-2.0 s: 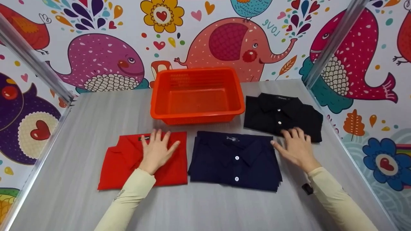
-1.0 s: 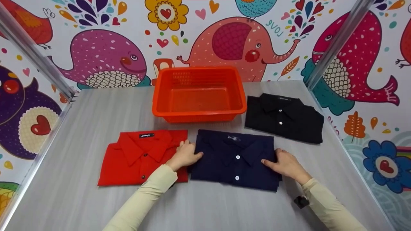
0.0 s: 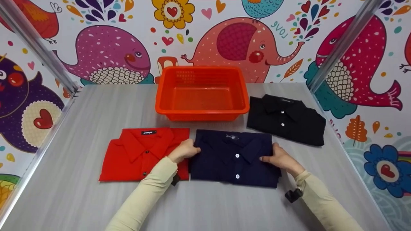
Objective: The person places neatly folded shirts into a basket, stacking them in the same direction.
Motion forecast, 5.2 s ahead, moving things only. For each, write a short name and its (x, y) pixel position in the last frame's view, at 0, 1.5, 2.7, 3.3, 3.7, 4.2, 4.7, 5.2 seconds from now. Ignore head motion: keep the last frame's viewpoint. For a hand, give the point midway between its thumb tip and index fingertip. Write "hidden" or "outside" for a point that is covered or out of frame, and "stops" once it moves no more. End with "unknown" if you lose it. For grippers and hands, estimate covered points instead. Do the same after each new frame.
folded navy shirt: (235, 158) (234, 153) (226, 130) (219, 115) (213, 106) (207, 94) (203, 87) (203, 85)
left hand: (197, 152) (196, 149) (188, 130) (180, 112) (174, 104) (170, 94) (169, 81) (170, 76)
right hand: (266, 155) (265, 145) (260, 128) (253, 113) (248, 104) (240, 90) (236, 80) (235, 77)

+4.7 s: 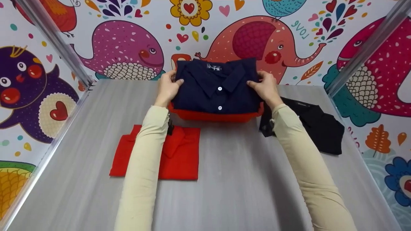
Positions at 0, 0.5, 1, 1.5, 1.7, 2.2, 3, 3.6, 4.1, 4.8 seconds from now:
folded navy shirt: (216, 87) (217, 85) (215, 82) (214, 99) stops
left hand: (182, 80) (184, 74) (181, 70) (173, 84) (169, 86) (169, 90) (153, 107) (122, 129) (116, 147) (126, 153)
right hand: (251, 81) (250, 78) (248, 73) (251, 79) (251, 83) (242, 89) (217, 122) (209, 146) (203, 155) (195, 160)

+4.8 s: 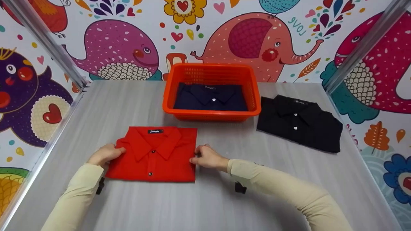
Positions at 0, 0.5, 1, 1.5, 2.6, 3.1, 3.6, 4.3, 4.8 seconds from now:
folded red shirt: (153, 155) (156, 157) (164, 161) (174, 161) (198, 150) (204, 140) (206, 130) (213, 111) (215, 96)
left hand: (121, 155) (126, 152) (132, 155) (143, 157) (165, 153) (170, 142) (172, 132) (179, 111) (180, 98)
right hand: (192, 161) (190, 158) (200, 158) (209, 159) (235, 152) (243, 144) (244, 134) (253, 113) (254, 97)

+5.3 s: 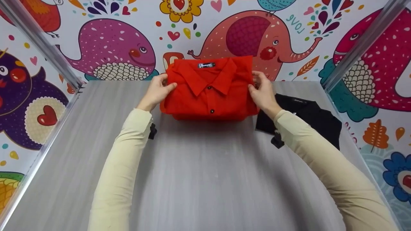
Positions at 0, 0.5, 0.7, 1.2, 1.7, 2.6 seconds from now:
folded red shirt: (210, 88) (210, 84) (211, 84) (208, 97) stops
left hand: (176, 86) (178, 79) (180, 78) (175, 84) (165, 94) (146, 110)
right hand: (250, 82) (248, 76) (248, 74) (249, 73) (262, 84) (285, 101)

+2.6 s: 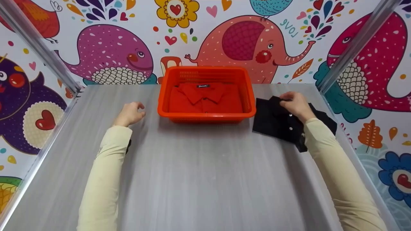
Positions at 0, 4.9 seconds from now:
folded black shirt: (293, 124) (290, 147)
left hand: (144, 113) (251, 139)

